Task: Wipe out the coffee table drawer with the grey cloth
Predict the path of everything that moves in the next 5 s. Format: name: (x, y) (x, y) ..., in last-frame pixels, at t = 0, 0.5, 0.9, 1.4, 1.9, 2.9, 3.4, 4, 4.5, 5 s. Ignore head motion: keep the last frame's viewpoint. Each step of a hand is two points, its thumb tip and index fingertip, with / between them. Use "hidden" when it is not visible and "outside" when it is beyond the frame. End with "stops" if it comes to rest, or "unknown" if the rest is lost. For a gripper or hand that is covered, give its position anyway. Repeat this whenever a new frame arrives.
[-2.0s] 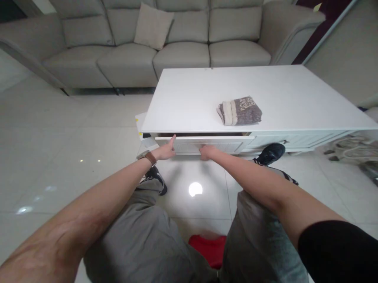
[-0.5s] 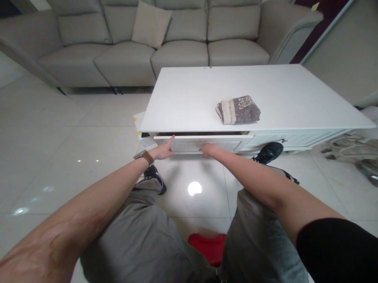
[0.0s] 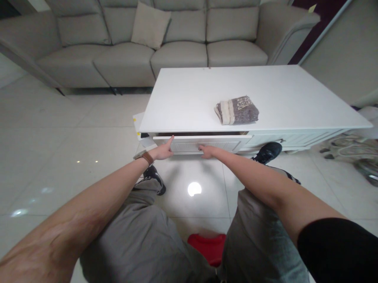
left hand: (173, 154)/(173, 135) (173, 154)/(172, 136) (173, 154)/(172, 136) (173, 154)/(172, 136) (173, 154)/(172, 136) (172, 154)/(172, 136) (172, 151)/(173, 136) (172, 150)/(173, 139) (171, 148)/(173, 143) (174, 147)/(169, 152)
right hand: (203, 158)/(199, 149) (203, 159)/(197, 152) (204, 159)/(198, 150) (203, 160)/(198, 150) (203, 161)/(198, 151) (202, 165)/(197, 152) (196, 151)/(191, 148) (205, 147)/(203, 140) (205, 148)/(204, 143) (206, 152)/(208, 149)

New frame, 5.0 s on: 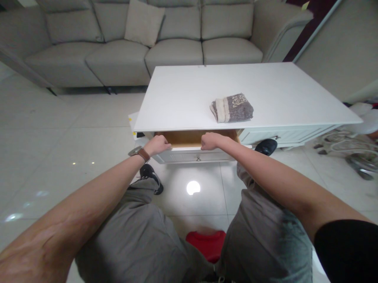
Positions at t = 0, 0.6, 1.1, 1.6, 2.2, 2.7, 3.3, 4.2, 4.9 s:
white-fronted wooden drawer: (193, 145) (195, 148) (196, 150) (196, 151) (196, 153) (195, 155) (196, 160) (189, 168) (189, 168)
grey patterned cloth: (232, 108) (232, 108) (232, 108) (232, 108) (232, 108) (232, 108) (232, 108) (231, 107) (229, 137)
left hand: (170, 145)/(165, 151) (170, 152)/(161, 155) (169, 158)/(159, 160) (168, 162)/(159, 163) (167, 168)/(159, 166) unknown
right hand: (202, 150)/(204, 147) (213, 160)/(219, 155) (220, 164)/(223, 159) (221, 167)/(224, 161) (222, 172)/(225, 165) (223, 177)/(225, 170) (226, 187)/(228, 178) (230, 129)/(229, 112) (238, 132)/(240, 130)

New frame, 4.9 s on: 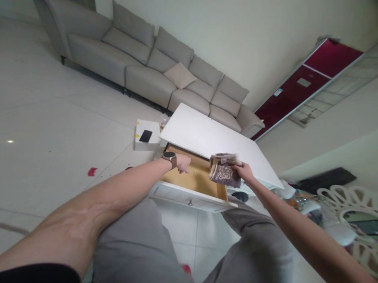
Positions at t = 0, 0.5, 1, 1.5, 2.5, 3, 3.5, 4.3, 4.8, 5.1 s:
grey patterned cloth: (225, 169) (217, 180) (213, 170) (204, 168) (211, 170) (213, 171) (214, 170) (214, 168) (200, 165) (201, 165)
left hand: (187, 173)/(181, 174) (207, 186)/(216, 168) (204, 178)/(212, 167) (195, 171)/(201, 165) unknown
right hand: (232, 167)/(232, 167) (223, 172)/(219, 172) (217, 168)/(212, 169) (217, 188)/(217, 184) (218, 193)/(217, 190) (217, 194)/(216, 190) (217, 194)/(216, 191) (221, 193)/(217, 191) stops

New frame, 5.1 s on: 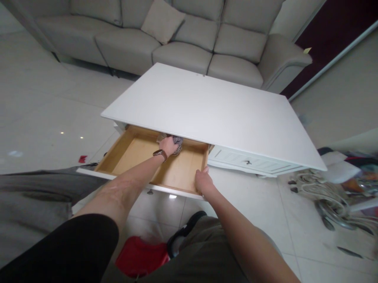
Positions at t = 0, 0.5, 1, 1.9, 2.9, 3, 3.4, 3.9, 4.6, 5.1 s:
grey patterned cloth: (174, 144) (185, 144) (199, 149) hidden (202, 150) (203, 150) (182, 146) (141, 136) (144, 141) (170, 150)
left hand: (178, 144)/(173, 141) (191, 149)/(189, 142) (199, 152)/(203, 143) unknown

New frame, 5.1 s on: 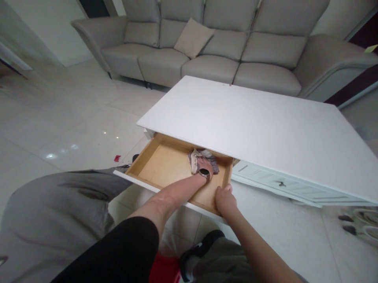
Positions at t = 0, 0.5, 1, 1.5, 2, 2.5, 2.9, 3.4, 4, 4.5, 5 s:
grey patterned cloth: (191, 159) (213, 171) (214, 173) (212, 177) (211, 176) (200, 177) (163, 162) (167, 152) (191, 161) (214, 171) (210, 186)
right hand: (223, 193)/(221, 192) (223, 194)/(221, 192) (222, 199)/(221, 191) (221, 193)/(220, 190) (220, 197)/(221, 190) (223, 195)/(222, 192) (224, 195)/(222, 193) (223, 195)/(221, 193) (224, 192)/(221, 192) (217, 194)/(219, 188) (211, 206)/(218, 189)

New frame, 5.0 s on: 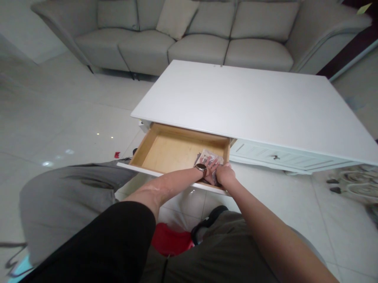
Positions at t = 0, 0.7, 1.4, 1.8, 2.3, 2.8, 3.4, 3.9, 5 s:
grey patterned cloth: (210, 167) (195, 161) (159, 155) (162, 148) (165, 142) (195, 149) (211, 158) (208, 170) (158, 156)
left hand: (215, 184)/(219, 166) (203, 173)/(203, 155) (167, 162)/(164, 148) (171, 152)/(167, 141) (176, 146)/(171, 134) (205, 158)/(202, 143) (222, 167)/(220, 153) (219, 178)/(220, 164) (166, 162)/(165, 149)
right hand: (212, 183)/(217, 168) (222, 176)/(221, 170) (222, 172)/(221, 171) (223, 172)/(221, 172) (222, 170)/(222, 172) (222, 171)/(221, 172) (221, 172)/(221, 170) (217, 174)/(219, 170) (223, 173)/(221, 173)

